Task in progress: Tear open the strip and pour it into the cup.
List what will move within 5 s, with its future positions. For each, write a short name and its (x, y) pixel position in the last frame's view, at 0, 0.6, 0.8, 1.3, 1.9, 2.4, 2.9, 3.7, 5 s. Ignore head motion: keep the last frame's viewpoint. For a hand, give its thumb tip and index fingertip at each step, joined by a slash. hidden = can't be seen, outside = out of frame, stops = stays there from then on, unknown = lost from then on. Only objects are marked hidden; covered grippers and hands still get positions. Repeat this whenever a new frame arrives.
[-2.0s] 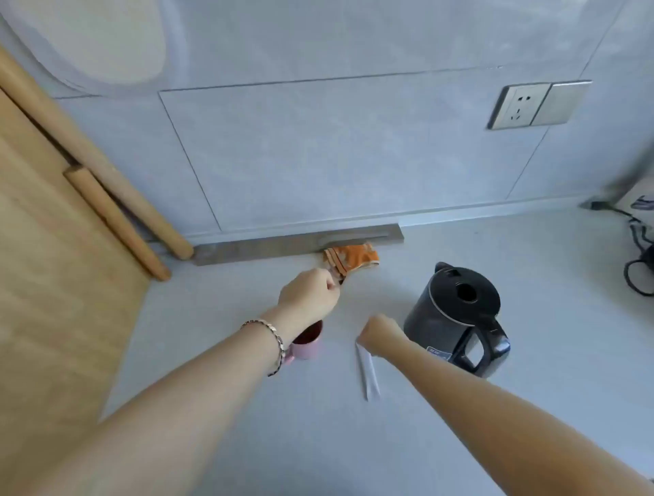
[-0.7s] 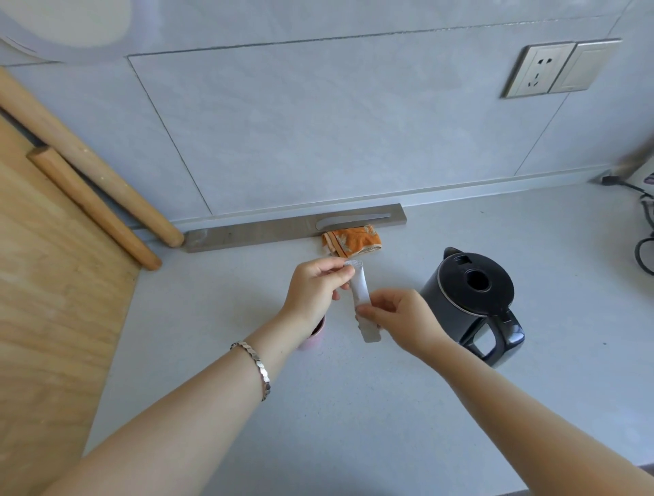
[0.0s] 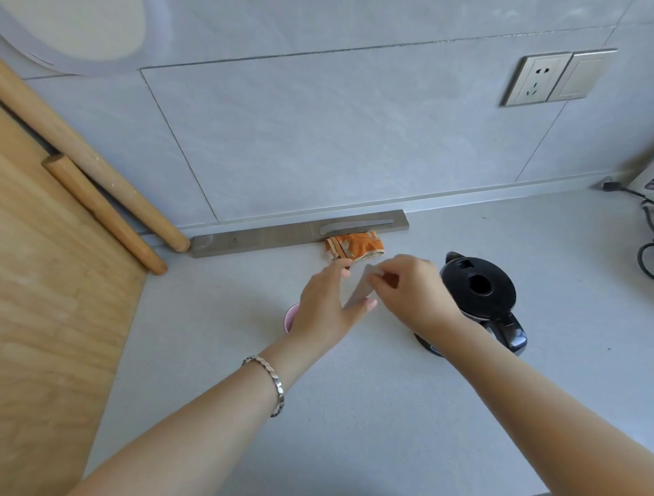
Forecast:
white stick sachet: (361, 287) (337, 288) (337, 287) (342, 289) (348, 297) hidden hidden hidden hidden
left hand: (370, 296)/(357, 268) (357, 276)/(358, 301) (355, 280)/(352, 302) (364, 292)/(347, 315) (363, 298)/(347, 311) (365, 282)/(372, 293) (344, 289)/(355, 299) (342, 290)/(349, 299) (353, 280)/(355, 288)
right hand: (375, 273)/(369, 296) (352, 280)/(372, 240) (345, 287)/(371, 246) (348, 290)/(375, 250) (356, 288)/(353, 289) (356, 275)/(357, 288) (345, 279)/(344, 286) (348, 283)/(344, 295) (351, 268)/(346, 281)

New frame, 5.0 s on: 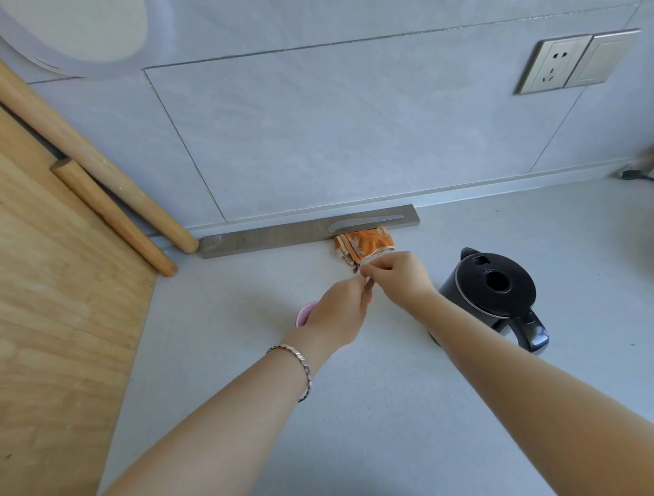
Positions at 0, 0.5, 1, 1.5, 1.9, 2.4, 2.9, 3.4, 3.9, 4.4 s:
white stick sachet: hidden (388, 295) (355, 302) (348, 302) (351, 316) (345, 311) (345, 318) (317, 339) (302, 343) (316, 334)
left hand: (366, 280)/(368, 288) (376, 285)/(381, 293) (353, 272)/(374, 284) (349, 280)/(360, 291) (352, 286)/(363, 299) (353, 276)/(366, 283) (354, 284)/(366, 292) (322, 300)/(333, 314) (309, 312)/(301, 314) (318, 302)/(318, 319)
right hand: (364, 267)/(359, 280) (395, 283)/(397, 283) (381, 340)/(382, 326) (348, 313)/(346, 285) (356, 288)/(354, 271) (364, 280)/(356, 280) (352, 287)/(359, 295) (324, 296)/(328, 299) (311, 309)/(311, 318) (323, 308)/(324, 311)

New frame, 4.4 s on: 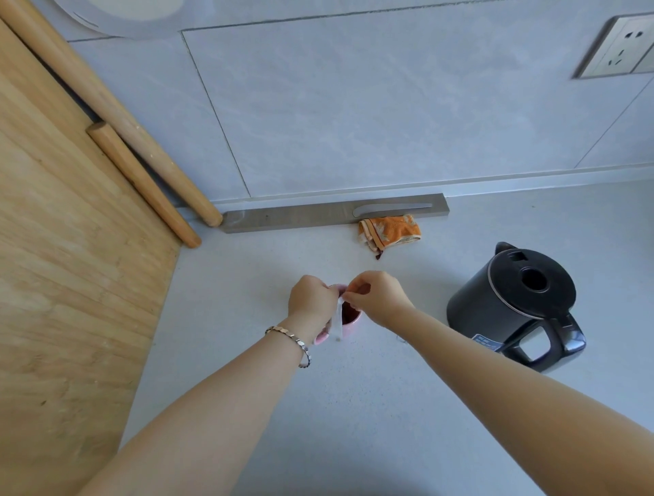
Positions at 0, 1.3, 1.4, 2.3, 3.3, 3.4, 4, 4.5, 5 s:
white stick sachet: (337, 317) (349, 305) (347, 308) (354, 296) (348, 296) (348, 298) (353, 299) (347, 297) (347, 289)
left hand: (341, 285)/(341, 302) (351, 305)/(353, 309) (347, 301)/(350, 308) (341, 297)/(348, 291) (342, 286)/(348, 291) (342, 288)/(349, 291) (346, 284)/(351, 288) (341, 279)/(346, 282) (342, 294)/(341, 291)
right hand: (346, 292)/(346, 295) (354, 296)/(348, 301) (351, 295)/(346, 298) (349, 297)/(349, 293) (361, 282)/(353, 284) (361, 284)/(353, 286) (366, 279)/(356, 278) (352, 282)/(350, 277) (358, 285)/(355, 280)

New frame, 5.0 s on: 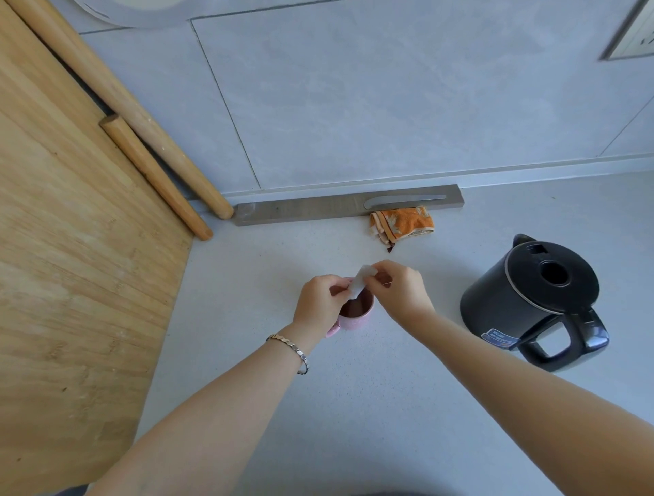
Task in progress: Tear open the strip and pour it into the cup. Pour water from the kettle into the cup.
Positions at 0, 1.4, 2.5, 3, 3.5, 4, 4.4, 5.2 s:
white stick sachet: (359, 282) (363, 280) hidden (356, 299) (429, 286) hidden hidden outside
left hand: (353, 287)/(352, 283) (341, 311)/(345, 290) (304, 291)/(317, 271) (306, 294)/(320, 274) (324, 297)/(340, 285) (325, 298)/(342, 287) (332, 301)/(349, 293) (524, 421)/(549, 441)
right hand: (370, 277)/(367, 273) (390, 269)/(369, 270) (365, 306)/(353, 298) (396, 332)/(379, 323) (443, 266)/(440, 268) (417, 313)/(411, 310) (426, 341)/(418, 340) outside

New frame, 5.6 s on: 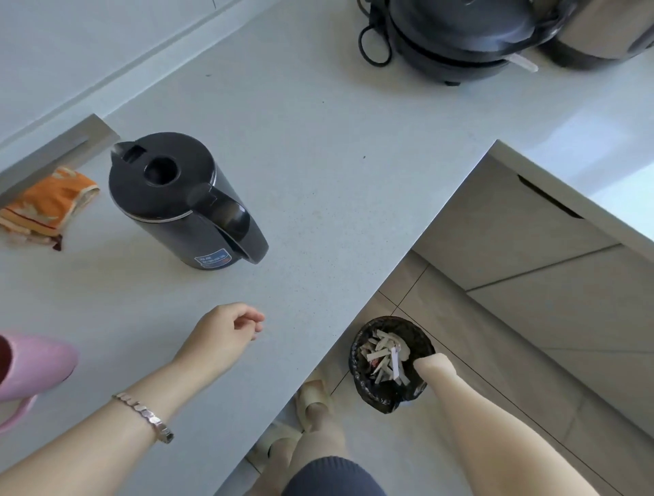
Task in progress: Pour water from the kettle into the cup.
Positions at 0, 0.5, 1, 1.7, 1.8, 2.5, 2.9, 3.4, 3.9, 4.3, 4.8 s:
black electric kettle: (184, 202) (184, 202) (182, 212) (84, 256) (59, 271) (49, 305) (50, 301) (58, 303) (63, 303) (65, 306) (71, 304)
left hand: (246, 319)/(264, 320) (199, 327)/(214, 325) (61, 353)/(85, 336) outside outside outside outside outside outside outside outside
right hand: (418, 364)/(421, 374) (320, 226)/(320, 214) (216, 237)/(211, 230) (114, 252)/(104, 230) (85, 259)/(74, 237) (32, 293)/(23, 283) (28, 290)/(12, 283) (37, 296)/(24, 287) (46, 288)/(26, 284) (38, 296)/(33, 287) (49, 287)/(41, 283)

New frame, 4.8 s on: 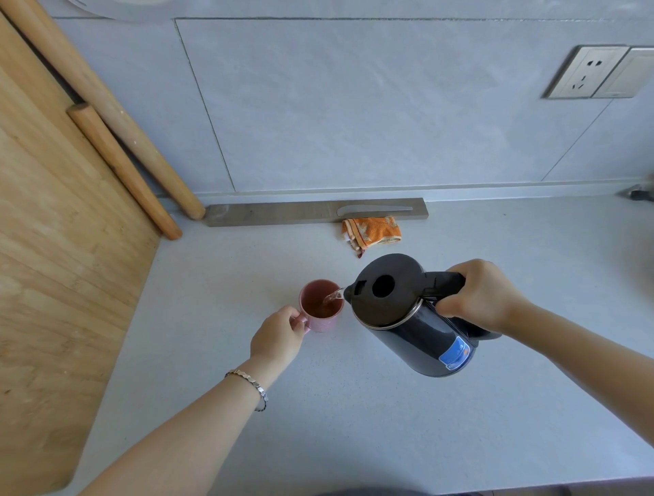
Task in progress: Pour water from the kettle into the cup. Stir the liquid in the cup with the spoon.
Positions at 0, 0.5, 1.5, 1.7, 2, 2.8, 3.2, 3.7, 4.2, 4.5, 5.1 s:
black electric kettle: (411, 313) (414, 312) (419, 307) (420, 307) (421, 309) (414, 314) (395, 316) (419, 300) stops
left hand: (302, 316)/(303, 323) (301, 316)/(302, 323) (301, 316)/(302, 323) (301, 317)/(302, 322) (301, 317)/(302, 323) (301, 319)/(303, 324) (299, 319)/(303, 323) (300, 319)/(302, 325) (283, 282)/(287, 275) (295, 233)/(302, 236) (289, 237)/(296, 238)
right hand: (443, 308)/(450, 307) (443, 306)/(449, 305) (445, 298)/(453, 298) (446, 297)/(455, 296) (444, 297)/(454, 296) (434, 304)/(443, 304) (442, 329)/(451, 324) (446, 327)/(460, 328) (455, 295)/(467, 274) (400, 208)/(392, 209) (390, 206)/(384, 201)

